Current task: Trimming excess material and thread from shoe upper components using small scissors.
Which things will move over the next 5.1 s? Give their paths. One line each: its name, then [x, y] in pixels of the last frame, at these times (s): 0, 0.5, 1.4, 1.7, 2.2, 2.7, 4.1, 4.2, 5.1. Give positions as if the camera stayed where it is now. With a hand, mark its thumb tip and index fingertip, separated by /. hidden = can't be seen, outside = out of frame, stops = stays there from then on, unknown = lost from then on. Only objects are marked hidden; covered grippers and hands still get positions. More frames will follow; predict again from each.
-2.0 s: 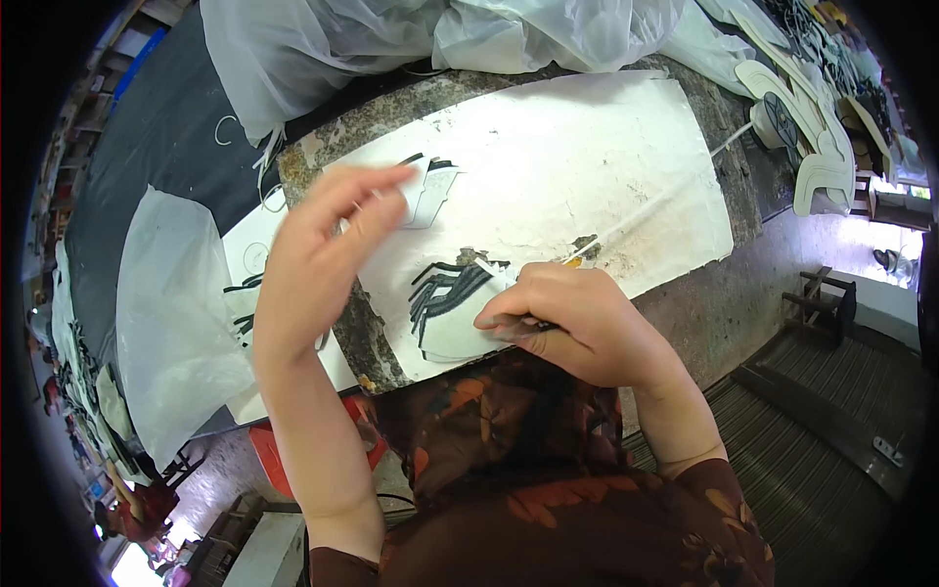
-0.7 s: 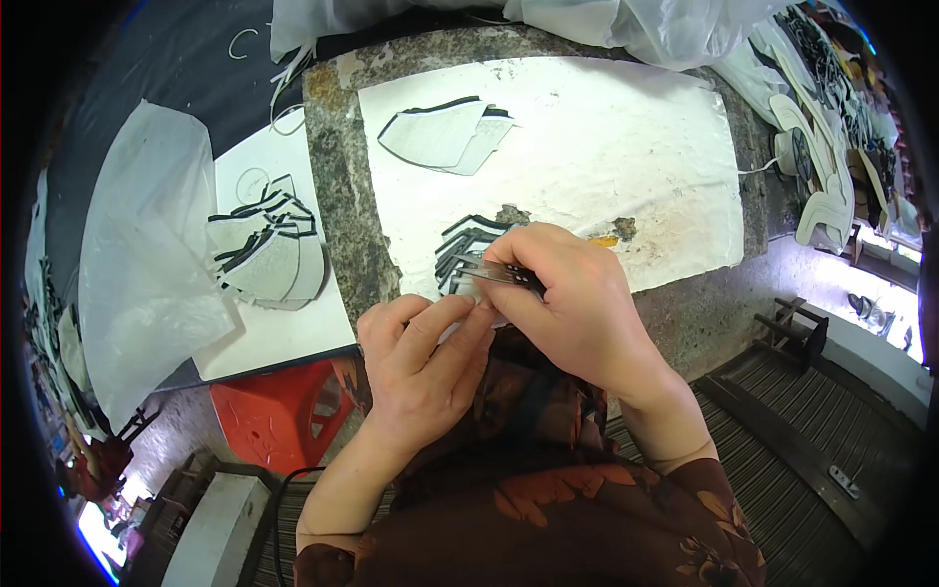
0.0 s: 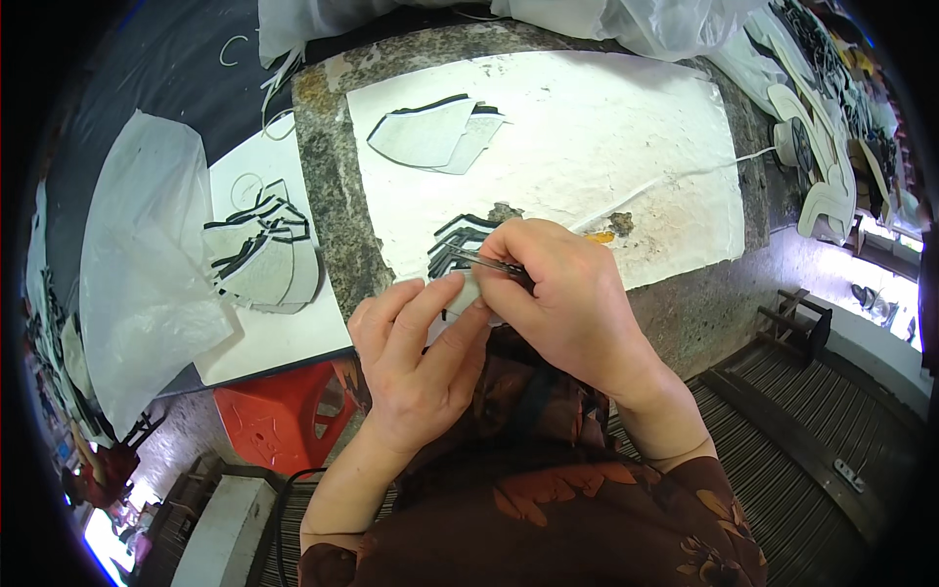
small black thread snips: [493, 263] [515, 249] [540, 242] [546, 230] [564, 211] [565, 207] [608, 238] [606, 239] [576, 250]
pale shoe upper piece with black edge: [467, 296] [482, 293] [500, 292] [506, 289] [515, 281] [515, 279] [511, 301] [512, 305] [505, 336]
thin white tape strip: [638, 192] [656, 191] [667, 177] [670, 177] [687, 171] [684, 165] [700, 204] [700, 204] [699, 189]
left hand: [473, 331]/[479, 303] [471, 328]/[480, 303] [474, 325]/[478, 274] [475, 324]/[485, 271] [474, 326]/[499, 267] [481, 327]/[514, 261] [489, 333]/[471, 282] [494, 333]/[475, 283] [522, 281]/[532, 255]
right hand: [490, 272]/[499, 266] [507, 260]/[517, 251] [526, 246]/[543, 247] [531, 243]/[548, 238] [546, 223]/[563, 220] [548, 217]/[566, 217] [564, 271]/[566, 262] [565, 272]/[565, 262] [582, 266]/[563, 228]

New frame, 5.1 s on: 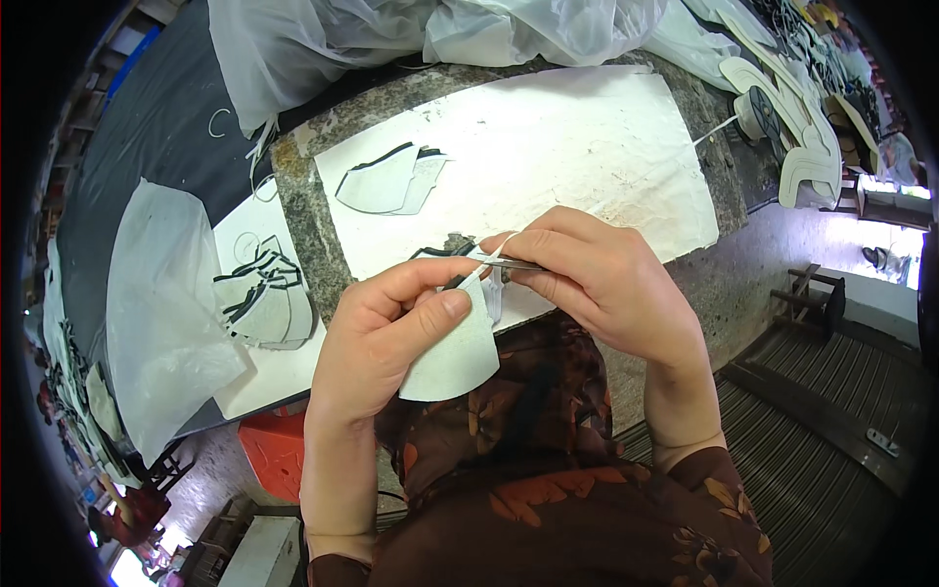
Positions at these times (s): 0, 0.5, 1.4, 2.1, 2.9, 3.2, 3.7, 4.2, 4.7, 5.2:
small black thread snips: [514, 264] [492, 267] [509, 251] [542, 218] [529, 304] [532, 371] [528, 357] [481, 303] [449, 280] [452, 276]
pale shoe upper piece with black edge: [455, 348] [462, 349] [467, 356] [460, 304] [370, 196] stops
pale shoe upper piece with black edge: hidden hidden hidden hidden [453, 300] [453, 300] [453, 300] [444, 304] [438, 315] [438, 310]
thin white tape strip: [624, 183] [627, 180] [695, 133] [620, 172] [623, 194] [622, 219] [616, 230] [599, 206] [600, 189] [606, 190]
left hand: [463, 299]/[476, 275] [462, 296]/[473, 267] [463, 304]/[464, 247] [430, 307]/[408, 230] [420, 316]/[422, 273] [451, 313]/[471, 280] [463, 347]/[471, 356] [439, 351]/[432, 330] [440, 351]/[438, 316] [439, 346]/[438, 315]
right hand: [522, 278]/[499, 247] [506, 262]/[492, 269] [484, 262]/[482, 286] [481, 246]/[496, 262] [511, 295]/[486, 278] [520, 375]/[474, 359] [493, 365]/[467, 349] [462, 325]/[463, 310] [447, 290]/[457, 283] [452, 283]/[457, 277]

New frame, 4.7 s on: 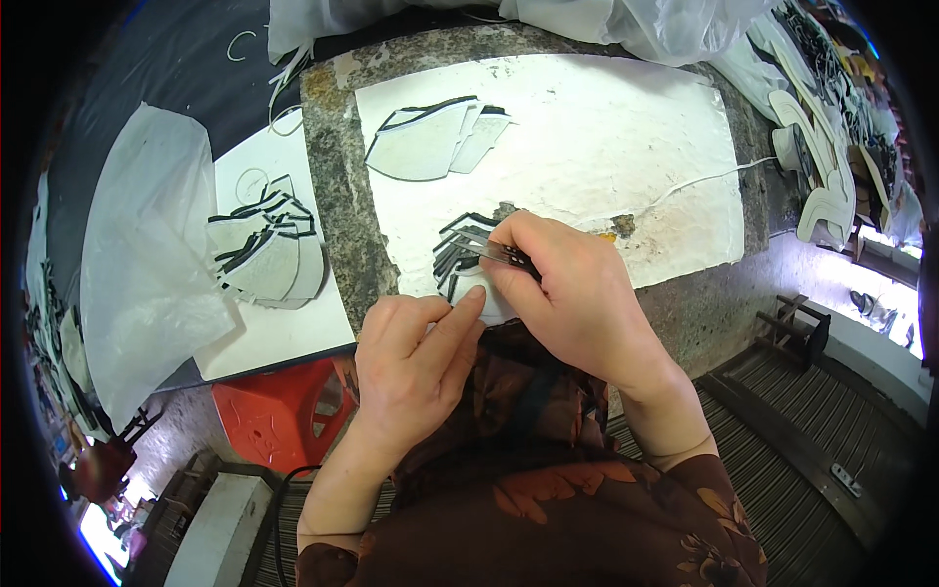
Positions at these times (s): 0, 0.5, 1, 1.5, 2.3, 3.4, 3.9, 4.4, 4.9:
small black thread snips: [499, 252] [501, 249] [502, 251] [515, 252] [538, 243] [556, 193] [548, 207] [587, 234] [572, 289]
pale shoe upper piece with black edge: [477, 289] [477, 284] [480, 289] [488, 290] [506, 289] [516, 272] [513, 274] [506, 283] [466, 341]
thin white tape strip: [675, 191] [679, 193] [681, 193] [682, 192] [697, 194] [714, 174] [698, 171] [711, 186] [701, 190]
left hand: [471, 329]/[481, 291] [470, 323]/[480, 290] [473, 323]/[476, 289] [477, 319]/[476, 288] [482, 317]/[486, 269] [480, 320]/[508, 262] [477, 323]/[507, 263] [480, 314]/[473, 255] [493, 288]/[494, 287]
right hand: [495, 264]/[507, 257] [501, 257]/[507, 251] [500, 257]/[507, 252] [502, 259]/[512, 254] [528, 248]/[539, 241] [549, 204]/[562, 200] [544, 214]/[554, 215] [550, 250]/[552, 227] [580, 287]/[555, 260]

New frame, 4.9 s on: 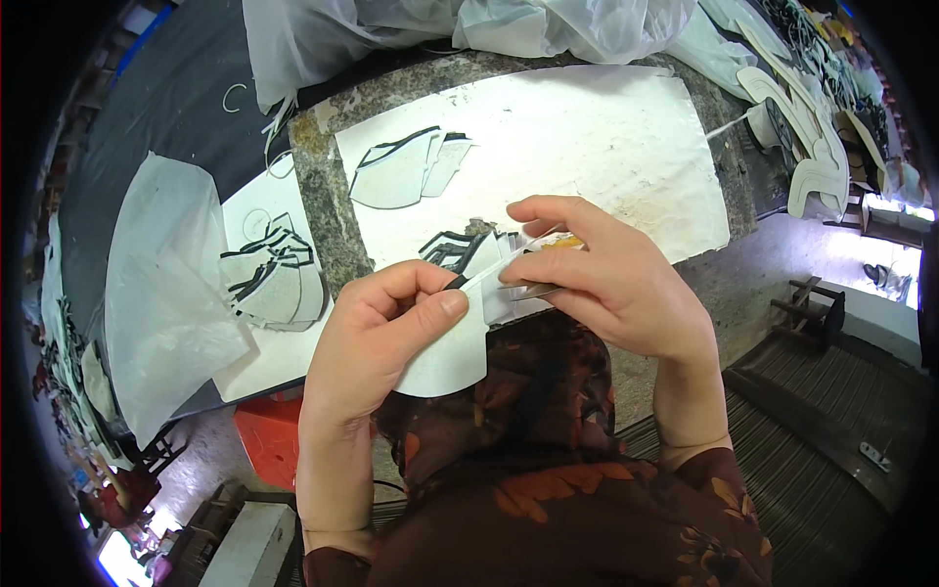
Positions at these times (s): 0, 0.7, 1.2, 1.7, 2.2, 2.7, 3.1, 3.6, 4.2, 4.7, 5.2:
small black thread snips: [531, 289] [511, 268] [497, 257] [549, 228] [559, 214] [533, 361] [529, 314] [502, 290] [476, 273] [472, 273] [488, 255]
pale shoe upper piece with black edge: [448, 348] [475, 351] [475, 345] [479, 330] [406, 184] stops
thin white tape strip: [646, 176] [645, 179] [641, 178] [711, 129] [669, 153] [642, 211] [628, 222] [613, 204] [623, 193] [629, 193] [635, 179]
left hand: [459, 295]/[463, 295] [481, 299]/[490, 268] [475, 295]/[485, 264] [482, 291]/[476, 279] [388, 159]/[370, 126] [475, 303]/[486, 290] [474, 349]/[466, 341] [458, 349]/[460, 320] [458, 349]/[460, 317] [456, 342]/[456, 318] [451, 334]/[454, 309]
right hand: [541, 286]/[510, 264] [525, 269]/[503, 264] [515, 255]/[499, 273] [492, 263]/[498, 261] [522, 228]/[504, 222] [530, 357]/[490, 344] [506, 330]/[499, 302] [477, 311]/[483, 297] [473, 284]/[480, 277] [470, 285]/[479, 276] [483, 263]/[486, 249]

